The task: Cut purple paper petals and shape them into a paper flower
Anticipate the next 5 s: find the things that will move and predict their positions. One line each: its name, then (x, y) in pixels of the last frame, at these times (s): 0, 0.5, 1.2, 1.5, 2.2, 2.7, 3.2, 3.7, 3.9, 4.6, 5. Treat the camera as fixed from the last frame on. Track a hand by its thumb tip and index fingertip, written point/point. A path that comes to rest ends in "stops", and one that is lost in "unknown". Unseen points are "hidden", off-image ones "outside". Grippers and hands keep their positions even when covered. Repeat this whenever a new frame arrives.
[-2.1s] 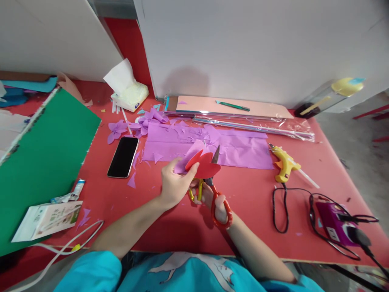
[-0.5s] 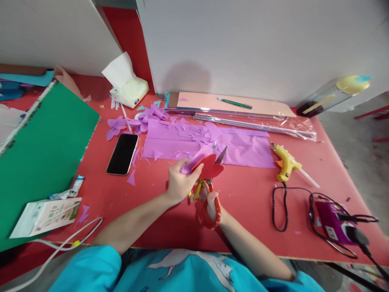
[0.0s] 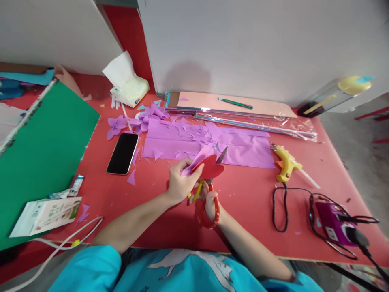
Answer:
scissors with red and yellow handles: (208, 183) (208, 183) (207, 182) (208, 183) (208, 180) (207, 179) (214, 174) (223, 176) (227, 174) stops
red petal template with folded purple paper: (206, 165) (207, 164) (207, 165) (206, 164) (204, 162) (195, 157) (190, 172) (197, 177) (201, 175) (206, 173) (205, 173)
left hand: (203, 166)/(196, 172) (204, 167)/(196, 172) (204, 166)/(197, 172) (203, 165)/(196, 172) (199, 162)/(194, 168) (193, 158)/(189, 158) (188, 168)/(187, 155) (195, 168)/(194, 159) (197, 165)/(196, 156) (199, 173)/(209, 172) (199, 174)/(209, 171)
right hand: (214, 191)/(194, 186) (216, 192)/(194, 189) (215, 194)/(195, 189) (215, 193)/(196, 190) (211, 191)/(197, 192) (206, 186)/(198, 195) (207, 179)/(202, 184) (204, 179)/(213, 186) (207, 177)/(215, 185) (211, 176)/(216, 183) (211, 176)/(216, 183)

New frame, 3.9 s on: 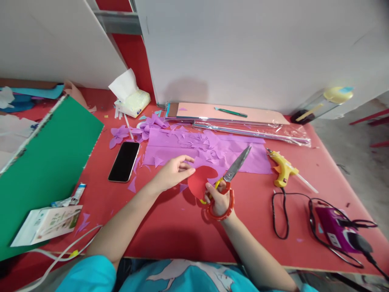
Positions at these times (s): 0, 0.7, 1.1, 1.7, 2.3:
left hand: (195, 171)/(195, 163) (198, 179)/(207, 178) (198, 179)/(208, 177) (196, 178)/(207, 173) (194, 177)/(207, 176)

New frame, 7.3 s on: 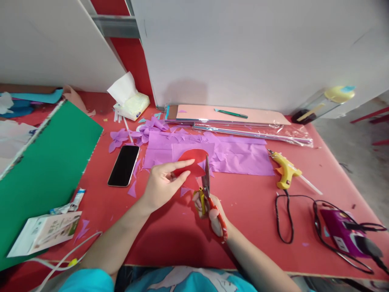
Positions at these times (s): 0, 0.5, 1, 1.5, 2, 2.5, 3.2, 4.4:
right hand: (218, 213)/(196, 204) (219, 213)/(190, 199) unknown

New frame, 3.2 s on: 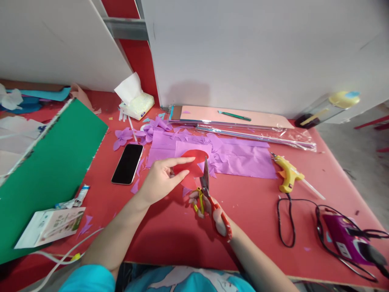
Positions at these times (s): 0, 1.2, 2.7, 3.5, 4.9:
red petal template with folded purple paper: (193, 165) (193, 166) (187, 167) (187, 167) (186, 170)
left hand: (187, 172)/(192, 159) (184, 172)/(192, 160) (180, 173)/(189, 154) stops
right hand: (221, 210)/(192, 199) (222, 210)/(191, 203) (214, 207)/(193, 211) (212, 208)/(197, 214) (212, 210)/(190, 209)

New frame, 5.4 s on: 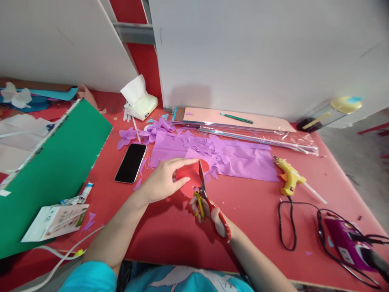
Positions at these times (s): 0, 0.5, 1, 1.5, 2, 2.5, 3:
scissors with red and yellow handles: (204, 193) (205, 193) (203, 191) (222, 178) (235, 157) (235, 151) (220, 156)
red petal template with folded purple paper: (192, 173) (194, 172) (192, 168) (192, 167) (201, 169) (204, 170) (200, 181)
left hand: (185, 177)/(197, 160) (188, 177)/(199, 159) (187, 175)/(194, 152) (189, 172)/(191, 148) (199, 175)/(199, 153) (200, 171)/(183, 145) (197, 171)/(194, 171)
right hand: (221, 208)/(193, 207) (220, 208)/(192, 207) (217, 206)/(193, 204) (213, 188)/(210, 186) (209, 163)/(221, 161) (208, 162)/(220, 158) (206, 172)/(212, 170)

